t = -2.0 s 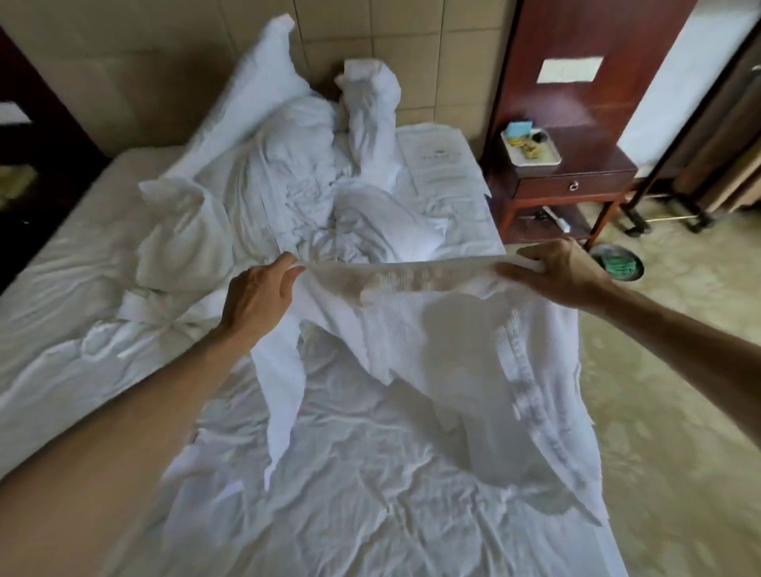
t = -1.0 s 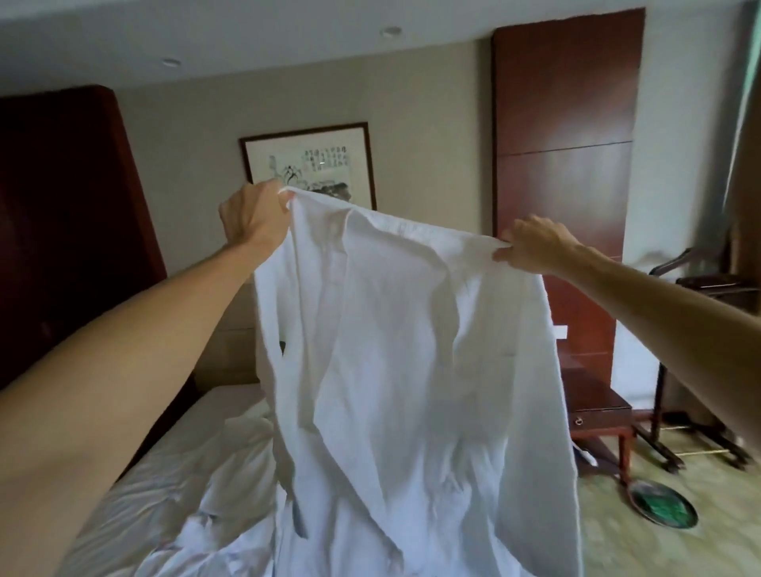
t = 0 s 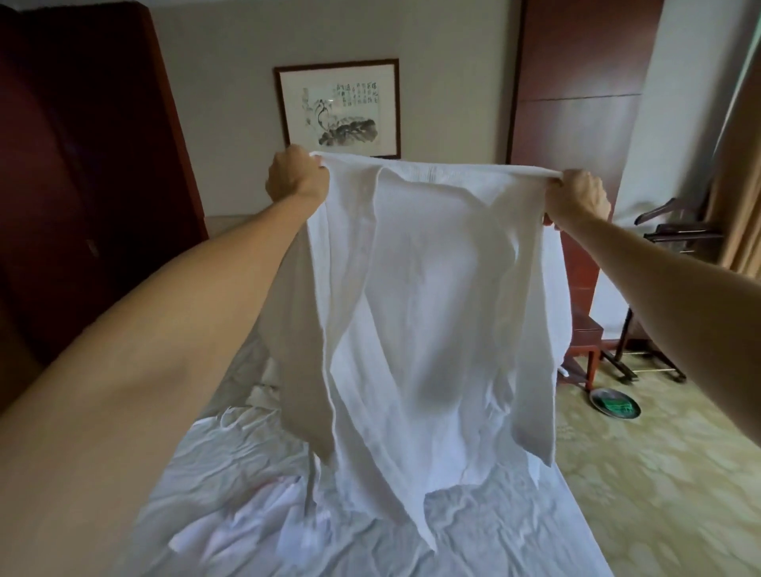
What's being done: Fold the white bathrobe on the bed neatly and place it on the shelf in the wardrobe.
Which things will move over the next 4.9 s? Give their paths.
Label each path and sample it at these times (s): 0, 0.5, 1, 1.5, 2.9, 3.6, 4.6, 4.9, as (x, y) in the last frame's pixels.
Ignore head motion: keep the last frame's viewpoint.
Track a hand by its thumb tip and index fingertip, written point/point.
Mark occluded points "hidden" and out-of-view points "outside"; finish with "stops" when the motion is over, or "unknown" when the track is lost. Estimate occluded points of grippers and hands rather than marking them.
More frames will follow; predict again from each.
white waffle bathrobe: (422, 333) (435, 417) (452, 384) (451, 410) (433, 483) (436, 495) (501, 515) (504, 507)
left hand: (314, 161)/(302, 167) (319, 221)/(311, 222) (378, 259)/(374, 267) (393, 325)/(392, 332) (369, 481)/(354, 487) (401, 464)/(388, 471) (520, 470)/(516, 472) (525, 459)/(512, 471)
right hand: (562, 185)/(551, 202) (554, 235)/(532, 241) (524, 266)/(512, 274) (503, 324)/(498, 333) (388, 509)/(402, 508) (362, 518)/(393, 513) (528, 521)/(526, 530) (528, 515)/(538, 518)

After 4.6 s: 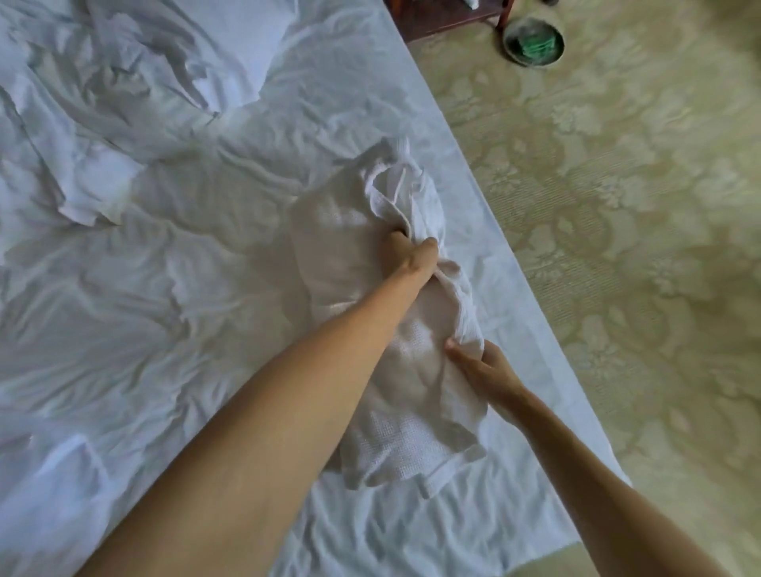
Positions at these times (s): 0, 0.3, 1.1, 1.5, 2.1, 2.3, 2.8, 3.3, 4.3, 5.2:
white waffle bathrobe: (398, 333) (402, 325) (392, 309) (396, 314) (406, 433) (417, 436) (416, 415) (414, 404) outside outside
left hand: (428, 244)/(419, 246) (438, 224)/(412, 247) (329, 197)/(303, 222) (313, 194)/(309, 206) (361, 428)/(343, 473) (371, 444)/(367, 459) (374, 364)/(313, 361) (376, 364)/(357, 368) outside outside
right hand: (448, 341)/(443, 347) (447, 336)/(463, 324) (369, 201)/(397, 174) (395, 207)/(413, 178) (461, 503)/(456, 430) (477, 505)/(468, 440) (420, 397)/(499, 345) (424, 392)/(445, 356) outside outside

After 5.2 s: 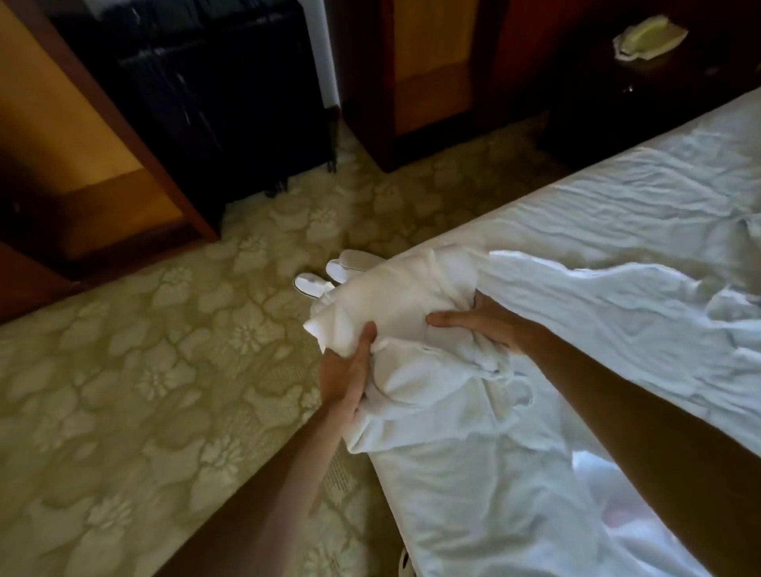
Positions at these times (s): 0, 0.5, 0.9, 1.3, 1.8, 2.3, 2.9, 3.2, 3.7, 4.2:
white waffle bathrobe: (416, 345) (421, 323) (388, 292) stops
left hand: (373, 320)/(359, 334) (391, 300)/(372, 320) (380, 285)/(339, 291) (522, 273)/(476, 252) outside/(753, 321) outside outside outside unknown
right hand: (425, 313)/(457, 285) (430, 293)/(444, 283) (441, 276)/(465, 261) (583, 294)/(607, 285) outside outside outside outside unknown

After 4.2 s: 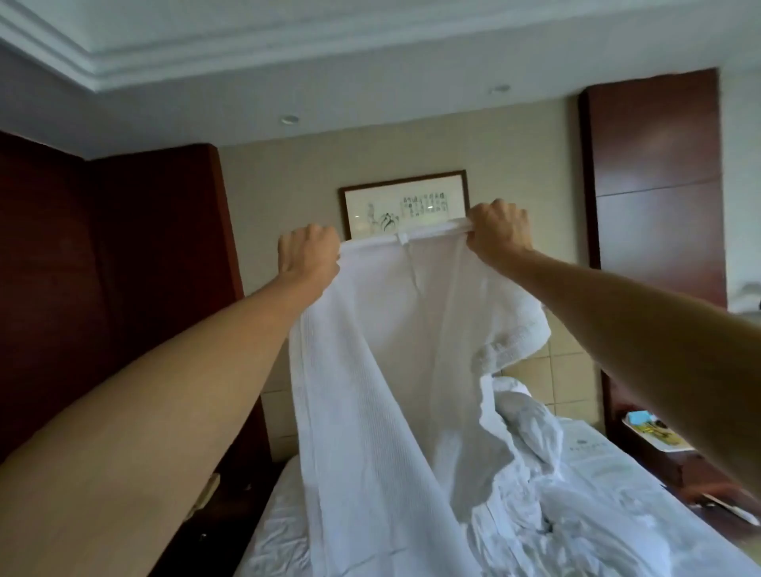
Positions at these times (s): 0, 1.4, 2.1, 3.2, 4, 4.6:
white waffle bathrobe with red logo: (398, 381) outside outside outside outside outside
left hand: (331, 253)/(323, 254) outside outside outside outside outside
right hand: (479, 230)/(476, 222) outside outside outside outside outside

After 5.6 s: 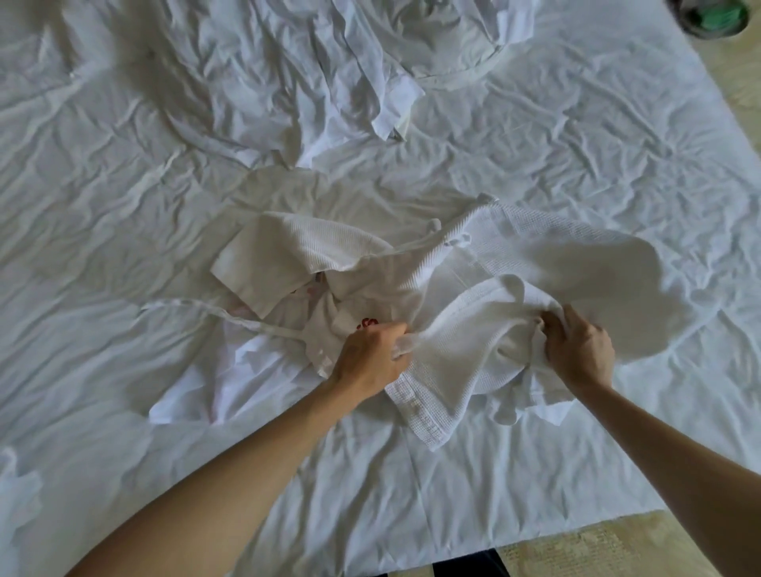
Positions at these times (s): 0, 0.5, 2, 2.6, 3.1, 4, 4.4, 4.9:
white waffle bathrobe with red logo: (458, 303) (458, 315) (519, 303) (552, 318) (511, 318) hidden (422, 207) (409, 234)
left hand: (402, 351)/(390, 349) (511, 432)/(511, 421) (644, 303)/(654, 297) (493, 276)/(501, 272) (424, 364)/(422, 343) unknown
right hand: (550, 314)/(556, 324) (626, 394)/(621, 389) (612, 329)/(626, 330) (547, 233)/(537, 232) (467, 261)/(470, 254) unknown

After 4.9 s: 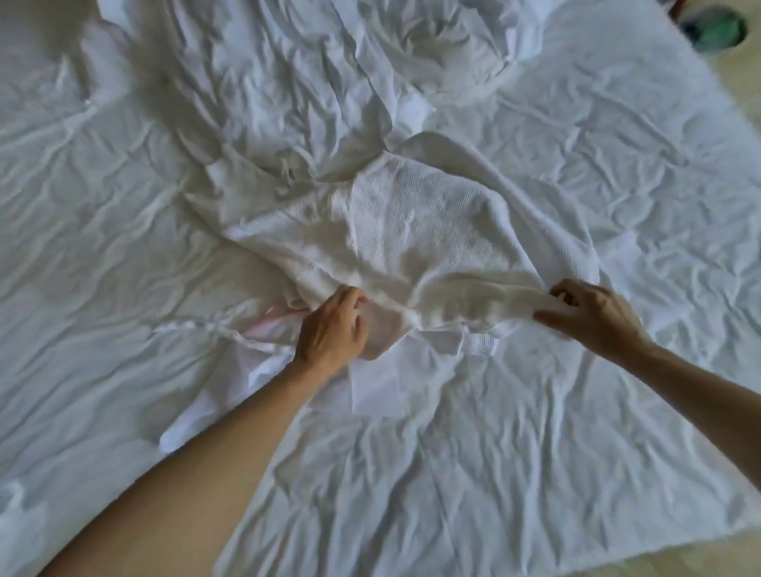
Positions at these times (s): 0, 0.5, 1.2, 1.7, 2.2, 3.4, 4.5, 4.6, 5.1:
left hand: (360, 322)/(363, 305) (360, 283)/(364, 282) (337, 269)/(343, 266) unknown
right hand: (535, 316)/(553, 303) (543, 308)/(557, 296) (573, 281)/(602, 292) unknown

